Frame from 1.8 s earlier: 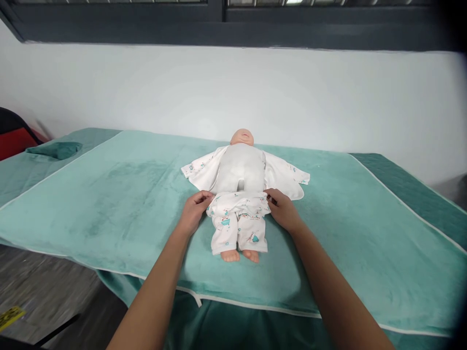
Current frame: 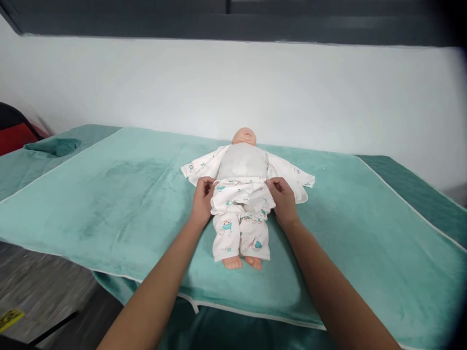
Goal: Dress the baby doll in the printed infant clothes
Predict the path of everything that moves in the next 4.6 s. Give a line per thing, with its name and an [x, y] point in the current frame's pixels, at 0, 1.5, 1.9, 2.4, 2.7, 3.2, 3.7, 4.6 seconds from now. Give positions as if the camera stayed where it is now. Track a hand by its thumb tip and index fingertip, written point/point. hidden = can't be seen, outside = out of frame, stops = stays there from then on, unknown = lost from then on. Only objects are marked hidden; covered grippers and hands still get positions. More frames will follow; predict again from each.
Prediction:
baby doll: [243, 167] [243, 167] [243, 167] [243, 167] [243, 167] [235, 152] [239, 155] [241, 154]
left hand: [219, 185]/[216, 184] [222, 178]/[217, 183] [221, 161]/[218, 166] [227, 173]/[225, 176] [227, 173]/[231, 172] [225, 173]/[231, 170] [223, 174]/[231, 170] [224, 165]/[222, 168]
right hand: [267, 182]/[268, 185] [261, 181]/[264, 183] [263, 161]/[267, 167] [262, 170]/[264, 175] [265, 182]/[266, 178] [264, 183]/[259, 178] [260, 181]/[257, 176] [265, 175]/[266, 174]

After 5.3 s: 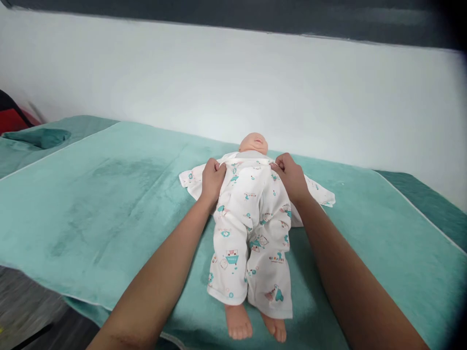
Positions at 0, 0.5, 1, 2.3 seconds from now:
left hand: [224, 165]/[218, 172] [250, 164]/[243, 165] [232, 156]/[230, 160] unknown
right hand: [271, 166]/[276, 168] [266, 162]/[267, 167] [259, 155]/[264, 158] [276, 184]/[272, 180]

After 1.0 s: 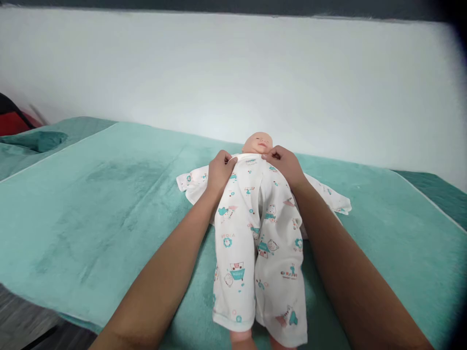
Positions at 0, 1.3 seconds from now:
right hand: [264, 156]/[270, 160] [284, 191]/[279, 185]

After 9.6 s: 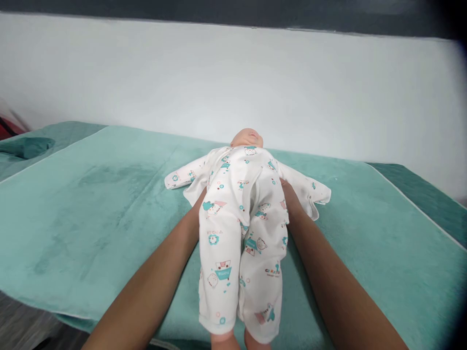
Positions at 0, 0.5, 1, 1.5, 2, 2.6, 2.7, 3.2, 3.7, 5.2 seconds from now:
white printed baby pants: [244, 231] [246, 233] [246, 233] [245, 231] [245, 232] [244, 232] [243, 231] [244, 227] [243, 229] [243, 242]
right hand: [264, 180]/[261, 181] [268, 179]/[262, 179] [266, 182]/[263, 176] [267, 181]/[264, 176] [277, 179]/[271, 178] [269, 165]/[265, 163] [264, 163]/[262, 163] [258, 155]/[262, 162] [259, 158]/[257, 154] [273, 347]/[270, 324]

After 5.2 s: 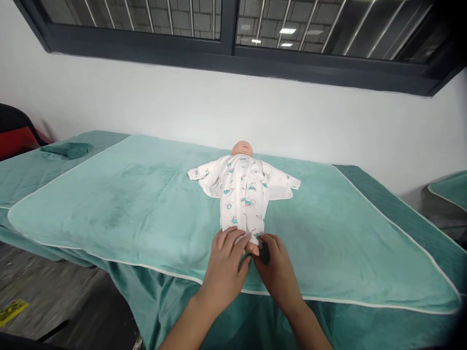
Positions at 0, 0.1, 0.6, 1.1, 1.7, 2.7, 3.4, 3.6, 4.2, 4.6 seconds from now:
white printed baby pants: [242, 201] [243, 201] [245, 205] [244, 207] [244, 205] [246, 203] [248, 203] [246, 203] [244, 211] [244, 211]
left hand: [243, 257]/[253, 237] [243, 252]/[256, 235] [253, 253]/[259, 256] [238, 251]/[246, 249] [219, 207]/[224, 199] [235, 196]/[233, 186] [235, 196]/[233, 187] [230, 195]/[230, 196] [221, 202]/[223, 207] [214, 202]/[219, 206]
right hand: [260, 251]/[258, 239] [256, 247]/[257, 242] [270, 258]/[267, 259] [274, 224]/[273, 231] [269, 211]/[265, 200] [254, 199]/[250, 191] [255, 200]/[251, 190] [253, 203]/[249, 195] [270, 214]/[262, 215] [285, 196]/[289, 197]

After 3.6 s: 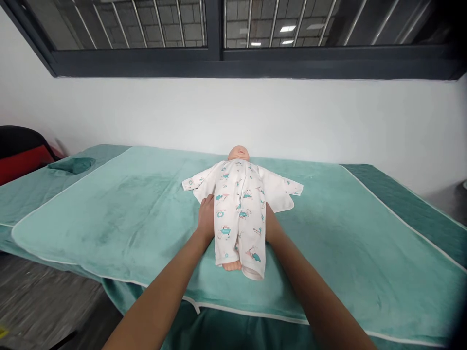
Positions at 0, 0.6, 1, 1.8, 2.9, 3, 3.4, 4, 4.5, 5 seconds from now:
white printed baby pants: [240, 215] [238, 224] stops
white printed baby shirt: [242, 185] [242, 185] [243, 191] [239, 190] [237, 196] [237, 195] [239, 192] [241, 198] stops
left hand: [224, 206]/[224, 206] [214, 214]/[217, 220] [206, 215]/[213, 218] [204, 214]/[210, 216] [205, 186]/[200, 184] [205, 175]/[203, 175] [235, 188]/[240, 190] [233, 153]/[236, 152] [240, 159]/[239, 164] [240, 154]/[240, 156]
right hand: [247, 214]/[244, 206] [266, 227]/[258, 228] [284, 205]/[290, 205] [255, 214]/[251, 215] [230, 174]/[231, 166] [230, 174]/[231, 165] [246, 163]/[244, 158] [242, 165]/[245, 167] [245, 155]/[244, 159] [242, 155]/[240, 157]

